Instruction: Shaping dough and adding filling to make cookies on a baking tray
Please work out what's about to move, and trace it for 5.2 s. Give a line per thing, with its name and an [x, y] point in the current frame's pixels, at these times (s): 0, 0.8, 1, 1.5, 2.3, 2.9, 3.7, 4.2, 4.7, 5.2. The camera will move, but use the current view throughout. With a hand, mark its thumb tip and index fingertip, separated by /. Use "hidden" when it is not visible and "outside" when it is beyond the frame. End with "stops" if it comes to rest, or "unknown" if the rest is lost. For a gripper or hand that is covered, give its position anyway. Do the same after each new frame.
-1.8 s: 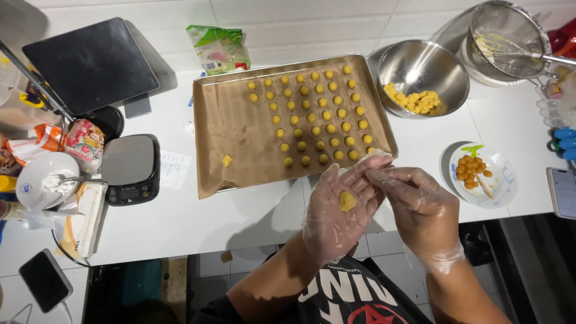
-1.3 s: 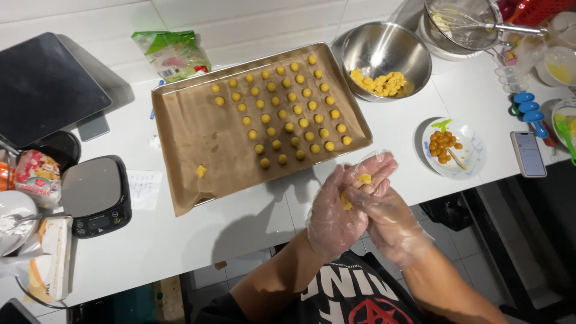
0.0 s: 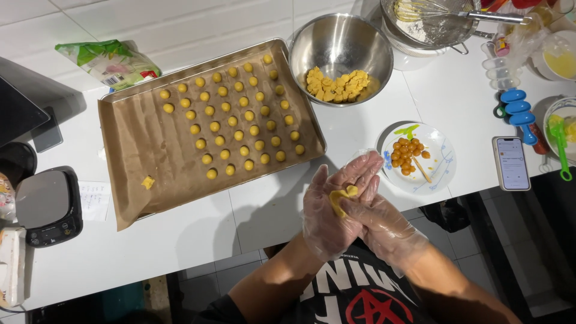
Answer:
yellow cookie dough portion: [338, 202] [325, 210] [323, 207] [281, 211] [239, 227] [244, 223] [246, 231] [301, 203] [385, 168] [408, 158]
small yellow dough scrap: [351, 190] [320, 186] [313, 185] [295, 183] [244, 194] [248, 191] [248, 200] [309, 180] [401, 145] [425, 132]
small wooden stick: [421, 169] [421, 169] [421, 169] [414, 172] [425, 170] [415, 163] [398, 164] [398, 166] [423, 167] [425, 171]
left hand: [326, 167]/[368, 155] [304, 164]/[357, 157] [306, 163]/[359, 160] [250, 179]/[303, 159] [204, 205]/[249, 176] [207, 201]/[250, 172] [202, 214]/[250, 178] [271, 179]/[311, 162] [359, 134]/[406, 126] [380, 121]/[430, 110]
right hand: [340, 206]/[336, 189] [349, 192]/[337, 184] [354, 187]/[346, 176] [423, 188]/[428, 179] [430, 183]/[430, 181] [424, 172]/[418, 169] [408, 169]/[402, 169] [405, 176]/[404, 179] [433, 173]/[430, 165] [446, 176]/[432, 155]

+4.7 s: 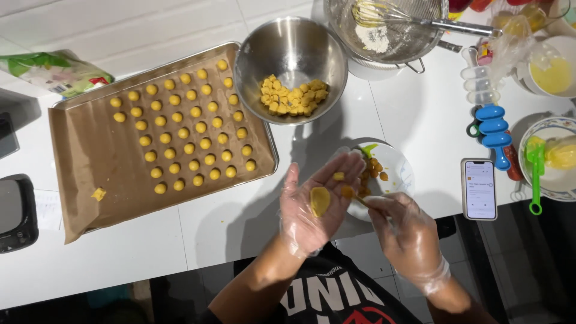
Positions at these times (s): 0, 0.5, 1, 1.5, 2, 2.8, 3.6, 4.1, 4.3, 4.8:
yellow cookie dough portion: [320, 201] [328, 201] [321, 201] [296, 217] [223, 245] [105, 274] [68, 291] [68, 296] [93, 290] [139, 266]
small yellow dough scrap: [338, 176] [349, 173] [342, 173] [316, 192] [247, 230] [91, 287] [19, 313] [69, 298] [94, 293] hidden
small wooden stick: [362, 202] [362, 206] [362, 211] [368, 197] [372, 187] stops
orange filling ball: [347, 192] [330, 200] [325, 200] [297, 217] [224, 245] [105, 275] [68, 289] hidden hidden hidden
left hand: [294, 161]/[346, 154] [299, 159]/[359, 146] [290, 157]/[351, 144] [266, 173]/[325, 162] [194, 199]/[254, 196] [90, 228]/[116, 233] [53, 245]/[83, 248] [48, 245]/[79, 243] [64, 245]/[109, 231] [96, 234]/[148, 224]
right hand: [371, 209]/[368, 200] [375, 220]/[353, 201] [379, 219]/[334, 195] [391, 191]/[388, 176] [254, 234]/[246, 223] [92, 289]/[87, 280] outside/[5, 322] [74, 311]/[13, 314] [89, 303]/[89, 272] [131, 274]/[140, 255]

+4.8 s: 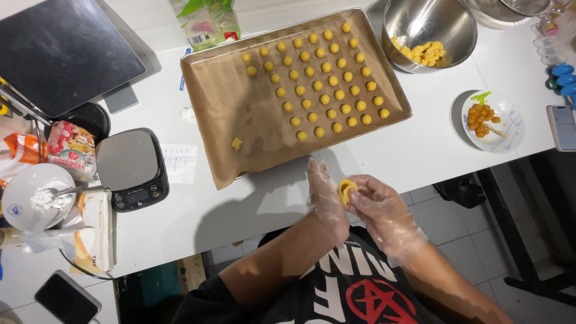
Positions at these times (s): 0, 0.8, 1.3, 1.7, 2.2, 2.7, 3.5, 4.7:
yellow cookie dough portion: [347, 191] [346, 180] [348, 183] [350, 182] [352, 180] [356, 183] [356, 189] [365, 187]
left hand: [308, 160]/[323, 162] [351, 185]/[340, 172] [346, 180]/[342, 172] [352, 182]/[345, 169] [355, 185]/[346, 170] [362, 187]/[352, 172] [362, 193]/[353, 177] [357, 195]/[355, 175]
right hand: [353, 193]/[347, 180] [350, 186]/[350, 168] [348, 198]/[352, 173] [357, 192]/[365, 170] [357, 190]/[370, 172] [358, 190]/[375, 170] [359, 197]/[363, 187] [371, 196]/[371, 176]

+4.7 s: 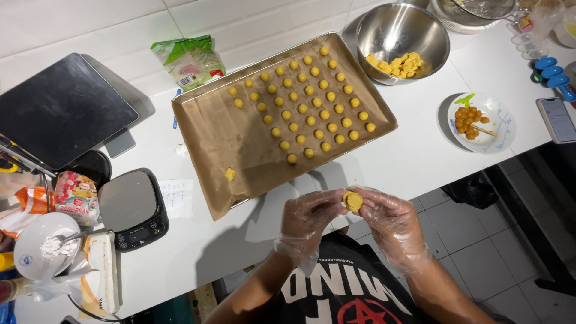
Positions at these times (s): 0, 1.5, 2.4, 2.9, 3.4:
yellow cookie dough portion: [353, 202] [348, 205] [346, 201] [340, 192] [352, 197]
left hand: [345, 211]/[341, 191] [346, 222]/[338, 201] [339, 211]/[334, 188] [341, 199]/[335, 186] [342, 204]/[339, 187]
right hand: [361, 210]/[359, 190] [351, 216]/[352, 198] [350, 215]/[359, 192] [347, 210]/[347, 203] [350, 211]/[359, 195]

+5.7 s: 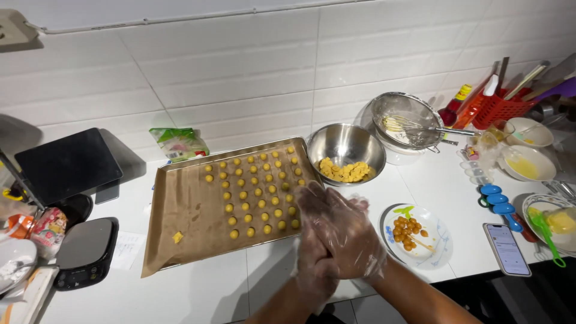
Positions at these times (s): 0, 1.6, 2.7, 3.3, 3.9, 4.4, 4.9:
yellow cookie dough portion: hidden hidden hidden [249, 228] [243, 232] [247, 240] [249, 239]
left hand: [301, 234]/[323, 204] [270, 274]/[297, 257] [258, 203]/[287, 199] [228, 197]/[249, 176] [230, 203]/[246, 177] [238, 210]/[264, 187] [245, 205]/[261, 184]
right hand: [314, 274]/[310, 211] [294, 274]/[308, 198] [288, 252]/[296, 186] [273, 236]/[268, 215] [259, 232]/[250, 231] [257, 248]/[245, 242] [256, 242]/[246, 233]

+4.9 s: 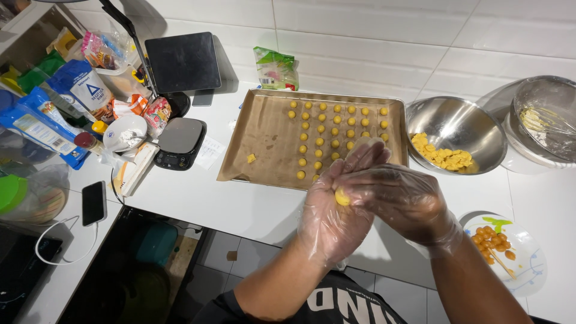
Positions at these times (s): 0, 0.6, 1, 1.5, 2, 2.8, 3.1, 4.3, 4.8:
yellow cookie dough portion: [343, 196] [348, 192] [349, 194] [347, 195] [352, 198] [354, 200] [365, 191] hidden hidden
left hand: [344, 161]/[369, 145] [345, 158]/[361, 133] [342, 159]/[356, 134] [327, 159]/[360, 143] [351, 166]/[368, 150] [317, 171]/[357, 152] [313, 164]/[355, 146] [204, 129]/[238, 137] [191, 123]/[234, 131]
right hand: [357, 203]/[349, 190] [367, 204]/[371, 182] [361, 203]/[368, 191] [365, 205]/[369, 188] [367, 205]/[366, 194] [354, 223]/[359, 195] [361, 201]/[360, 186] [186, 180]/[198, 136] [161, 187]/[198, 134]

